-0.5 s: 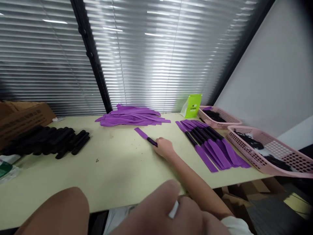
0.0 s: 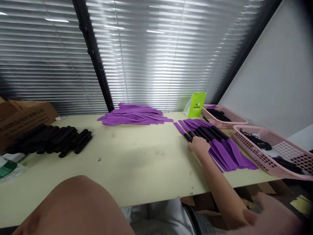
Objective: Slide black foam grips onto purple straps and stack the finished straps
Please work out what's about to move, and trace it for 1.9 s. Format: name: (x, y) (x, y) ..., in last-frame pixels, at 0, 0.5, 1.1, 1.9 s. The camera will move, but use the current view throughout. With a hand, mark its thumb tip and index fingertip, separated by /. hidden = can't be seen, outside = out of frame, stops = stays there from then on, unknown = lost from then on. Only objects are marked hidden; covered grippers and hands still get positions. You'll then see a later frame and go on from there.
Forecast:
right hand: (191, 143)/(194, 143) (190, 140)/(194, 141) (191, 138)/(195, 137) (191, 139)/(195, 138)

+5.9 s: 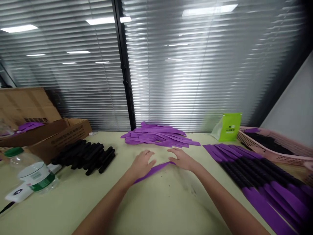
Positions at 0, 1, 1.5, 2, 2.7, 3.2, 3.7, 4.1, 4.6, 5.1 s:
purple strap: (157, 168) (160, 168) (160, 168) (166, 164) (162, 166) (163, 165) (166, 162) (168, 160) stops
black foam grip: hidden (108, 162) (107, 158) (152, 159) (175, 165) (170, 163) (151, 169) stops
left hand: (156, 159)/(155, 154) (148, 172)/(149, 163) (150, 172)/(151, 164) (146, 169)/(145, 162) (134, 172)/(131, 167) (133, 172)/(131, 166) (142, 174)/(138, 173) (146, 173)/(142, 175) (146, 174)/(144, 173) (145, 174)/(145, 173)
right hand: (171, 158)/(167, 151) (102, 166)/(110, 156) (99, 175)/(112, 152) (146, 170)/(152, 151) (172, 171)/(172, 163) (174, 173)/(167, 162) (155, 177)/(149, 172) (155, 178)/(151, 173) stops

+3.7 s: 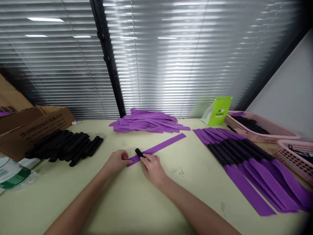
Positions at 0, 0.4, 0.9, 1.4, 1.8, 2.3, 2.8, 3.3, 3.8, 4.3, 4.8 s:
purple strap: (156, 148) (158, 146) (159, 145) (159, 145) (159, 145) (159, 145) (163, 143) (158, 148) (163, 153) (164, 150) (173, 160)
black foam grip: (141, 155) (142, 155) (142, 155) (142, 155) (142, 155) (143, 156) (145, 155) (158, 146) (163, 146) (154, 154) (173, 141)
left hand: (132, 161)/(128, 160) (136, 160)/(132, 162) (136, 161)/(134, 159) (135, 161)/(135, 160) (135, 161)/(136, 157) (139, 167)/(141, 153) (141, 162)/(145, 164) (144, 172)/(150, 174) (149, 177)/(152, 178) (148, 176)/(150, 179) (160, 216)/(159, 218)
right hand: (145, 163)/(139, 158) (145, 163)/(141, 160) (145, 163)/(141, 160) (145, 162)/(141, 160) (145, 161)/(141, 160) (146, 163)/(142, 160) (148, 160)/(144, 159) (162, 148)/(157, 148) (165, 149)/(161, 142) (158, 156)/(153, 153) (177, 144)/(172, 141)

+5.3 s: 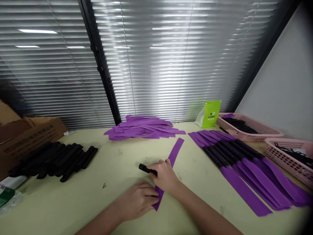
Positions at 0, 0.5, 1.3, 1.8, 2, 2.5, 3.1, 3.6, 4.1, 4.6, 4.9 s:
purple strap: (169, 164) (165, 158) (170, 171) (168, 167) (167, 160) (165, 162) (163, 159) (160, 152) (172, 168) (171, 162) (171, 159)
black foam grip: (148, 170) (152, 168) (173, 145) (172, 145) (154, 164) (166, 153) (174, 147) (153, 164) (170, 154) (168, 151) (148, 170)
left hand: (155, 206)/(160, 205) (145, 186)/(150, 186) outside (151, 200)/(150, 201) (146, 185)/(146, 189) (145, 192)/(146, 202) (150, 200)/(149, 206) (145, 189)/(152, 192) (149, 202)/(148, 211) (144, 185)/(144, 190) (142, 181)/(145, 186)
right hand: (153, 173)/(146, 169) (156, 171)/(150, 166) (176, 147)/(173, 143) (174, 147)/(171, 142) (157, 167)/(151, 162) (169, 155)/(165, 152) (177, 149)/(173, 145) (156, 168)/(151, 163) (173, 159)/(170, 154) (170, 154)/(167, 151) (153, 173)/(148, 169)

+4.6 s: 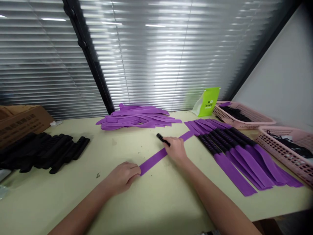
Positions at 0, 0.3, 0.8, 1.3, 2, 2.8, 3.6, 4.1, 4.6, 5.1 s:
purple strap: (166, 151) (167, 148) (166, 150) (166, 150) (161, 151) (162, 154) (170, 157) (167, 157) stops
black foam grip: (164, 140) (144, 160) (181, 133) (146, 157) (175, 134) (135, 144) (122, 151) (122, 152) (124, 158) (124, 158)
left hand: (139, 174)/(139, 179) (136, 170)/(141, 174) (137, 174)/(136, 184) (136, 172)/(139, 177) (125, 170)/(127, 176) (130, 154)/(132, 145) (118, 156)/(123, 151) (126, 153)/(125, 149) (128, 161)/(132, 154) (128, 160)/(131, 154)
right hand: (166, 143)/(162, 140) (148, 162)/(143, 159) (182, 134)/(180, 132) (151, 158)/(146, 156) (177, 137)/(174, 134) (136, 172)/(135, 164) (136, 171)/(131, 164) (131, 175)/(129, 165) (136, 162)/(134, 151) (136, 162)/(132, 156)

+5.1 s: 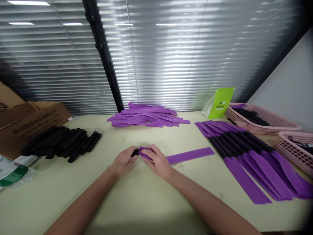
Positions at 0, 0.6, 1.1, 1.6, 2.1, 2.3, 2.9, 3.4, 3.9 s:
purple strap: (175, 159) (174, 158) (175, 160) (174, 160) (172, 160) (170, 159) (166, 163) (161, 160) (160, 160)
black foam grip: (133, 153) (134, 157) (135, 157) (134, 155) (135, 157) (133, 155) (136, 160) stops
left hand: (136, 156)/(139, 150) (137, 160)/(140, 155) (136, 160)/(140, 156) (135, 158)/(139, 153) (137, 160)/(141, 155) (135, 158)/(139, 153) (138, 162)/(143, 157) (140, 159)/(143, 156) (139, 162)/(143, 156)
right hand: (144, 158)/(140, 152) (144, 158)/(141, 159) (143, 158)/(143, 159) (147, 158)/(145, 155) (144, 162)/(143, 156) (147, 159)/(146, 153) (145, 162)/(144, 160) (148, 157)/(148, 155) (148, 158)/(147, 157)

